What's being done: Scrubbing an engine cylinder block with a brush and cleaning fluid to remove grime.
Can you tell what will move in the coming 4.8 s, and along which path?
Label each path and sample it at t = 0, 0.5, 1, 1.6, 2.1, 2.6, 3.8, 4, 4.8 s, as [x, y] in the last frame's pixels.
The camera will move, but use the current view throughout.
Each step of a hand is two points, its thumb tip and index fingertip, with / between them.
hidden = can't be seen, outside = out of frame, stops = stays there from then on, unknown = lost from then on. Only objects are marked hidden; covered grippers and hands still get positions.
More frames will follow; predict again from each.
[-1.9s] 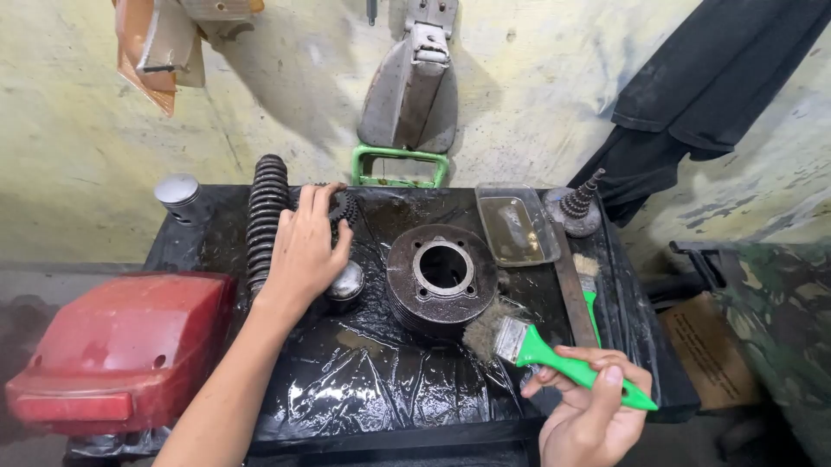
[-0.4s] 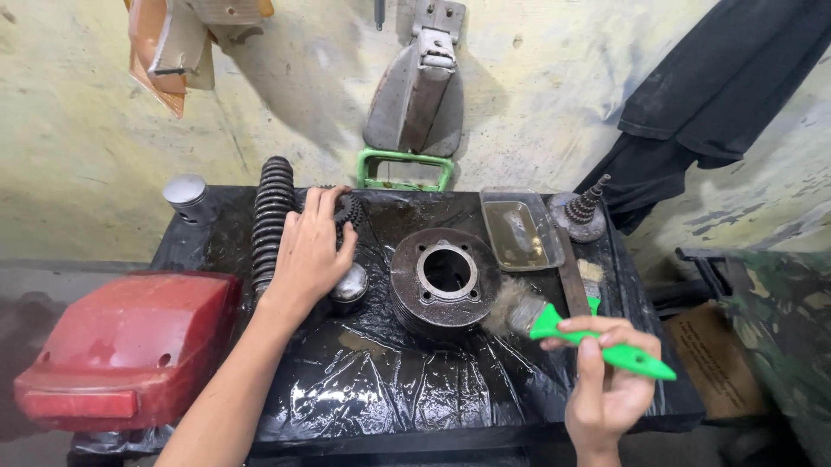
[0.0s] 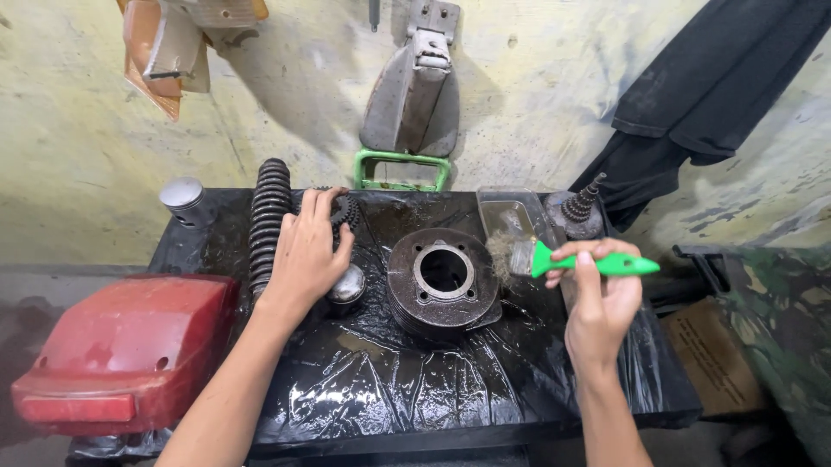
green-handled paintbrush: [561, 262] [484, 213] [568, 307] [537, 366] [450, 369] [547, 353] [503, 266] [536, 229] [448, 228]
right hand: [584, 249]/[597, 254] [499, 202]/[502, 196] [590, 305]/[605, 297] [559, 373]/[571, 377] [461, 380]/[474, 392] [583, 354]/[609, 344] [525, 227]/[529, 197] [560, 185]/[564, 164] [457, 198]/[478, 185]

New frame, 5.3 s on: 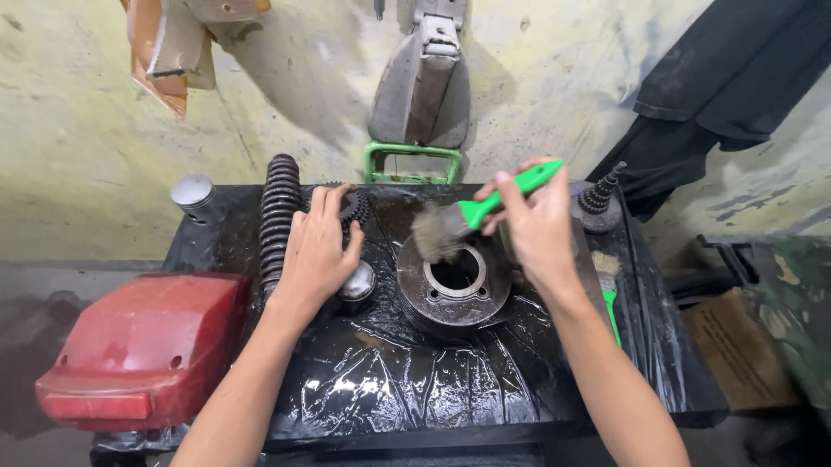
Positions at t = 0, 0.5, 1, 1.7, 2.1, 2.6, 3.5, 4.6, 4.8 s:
green-handled paintbrush: [487, 206] [500, 199] [538, 206] [516, 289] [550, 362] [431, 377] [527, 380] [526, 386] [526, 396]
left hand: [354, 230]/[352, 187] [355, 230]/[352, 187] [357, 225]/[352, 188] [356, 224]/[353, 187] [380, 243]/[399, 228] [384, 258]/[406, 242] [382, 258]/[405, 241] [368, 264]/[403, 244] [370, 264]/[403, 243]
right hand: [501, 175]/[522, 165] [513, 171]/[533, 161] [561, 173]/[586, 174] [540, 273]/[568, 273] [583, 372]/[610, 364] [440, 427]/[434, 412] [541, 424]/[543, 417] [538, 414]/[547, 416] [539, 439]/[545, 431]

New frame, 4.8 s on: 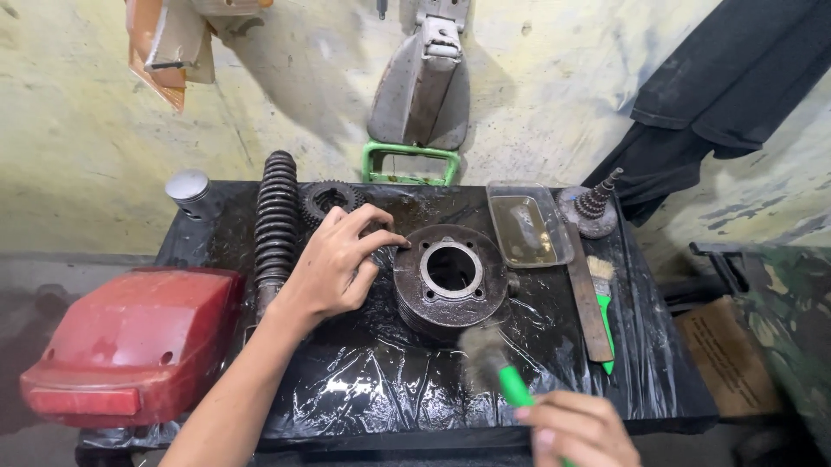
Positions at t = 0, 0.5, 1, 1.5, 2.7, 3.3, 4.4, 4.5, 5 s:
green-handled paintbrush: [522, 397] [413, 357] [519, 386] [400, 355] [485, 380] [510, 377] [551, 371] [547, 346] [553, 256]
right hand: [534, 439]/[541, 432] [413, 400]/[407, 393] [526, 424]/[532, 419] [400, 394]/[388, 386] [498, 397]/[502, 399] [531, 392]/[531, 388] [584, 367]/[593, 351] [573, 338]/[581, 328] [548, 220]/[539, 208]

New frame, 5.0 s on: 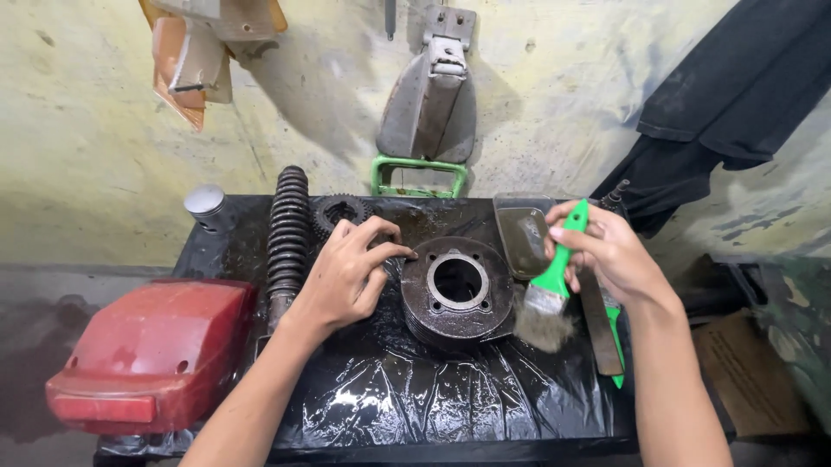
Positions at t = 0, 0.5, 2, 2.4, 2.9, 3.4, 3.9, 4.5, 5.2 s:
green-handled paintbrush: [558, 269] [565, 248] [542, 226] [523, 231] [516, 237] [510, 236] [521, 238] [538, 236] [494, 240]
right hand: [552, 233]/[544, 220] [577, 215]/[572, 205] [573, 210]/[568, 204] [553, 219]/[546, 211] [552, 227]/[538, 223] [545, 227]/[533, 222] [558, 226]/[547, 222] [571, 223]/[561, 222] [513, 236]/[507, 233]

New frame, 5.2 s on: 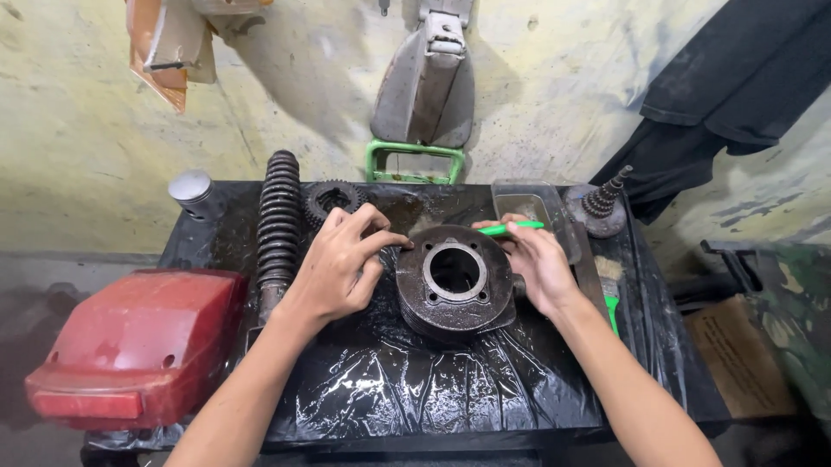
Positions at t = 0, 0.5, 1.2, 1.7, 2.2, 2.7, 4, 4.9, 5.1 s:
green-handled paintbrush: [491, 231] [503, 228] [558, 223] [548, 233] [562, 242] [573, 241] [544, 235] [560, 242] [565, 228]
right hand: [510, 226]/[504, 223] [536, 218]/[528, 212] [599, 220]/[594, 214] [587, 218]/[584, 218] [604, 219]/[604, 220] [616, 221]/[616, 221] [582, 218]/[581, 214] [603, 220]/[606, 216] [609, 216]/[612, 210]

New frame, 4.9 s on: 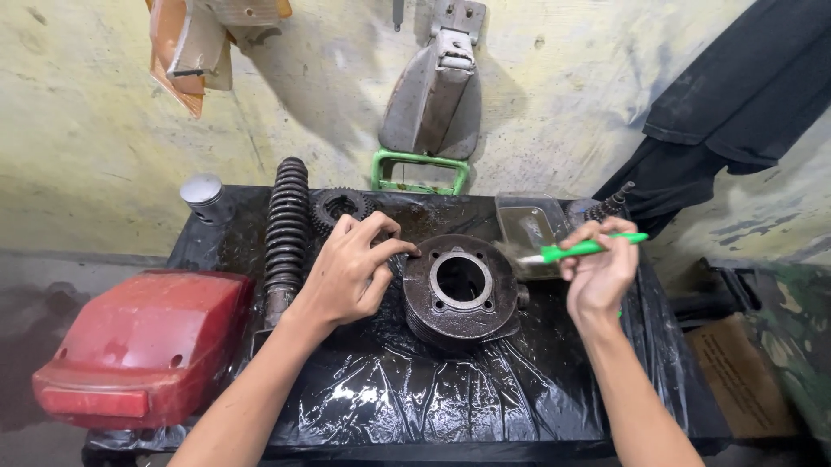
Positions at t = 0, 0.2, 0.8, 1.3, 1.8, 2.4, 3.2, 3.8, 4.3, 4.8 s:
green-handled paintbrush: [565, 252] [570, 237] [564, 252] [575, 253] [573, 247] [559, 253] [587, 316] [571, 358] [558, 369] [560, 298]
right hand: [607, 231]/[610, 227] [614, 227]/[616, 221] [608, 231]/[608, 228] [621, 225]/[624, 227] [621, 228]/[626, 229] [599, 233]/[602, 234] [615, 336]/[632, 337] [603, 383]/[616, 378] [616, 381]/[617, 366] [591, 321]/[593, 315]

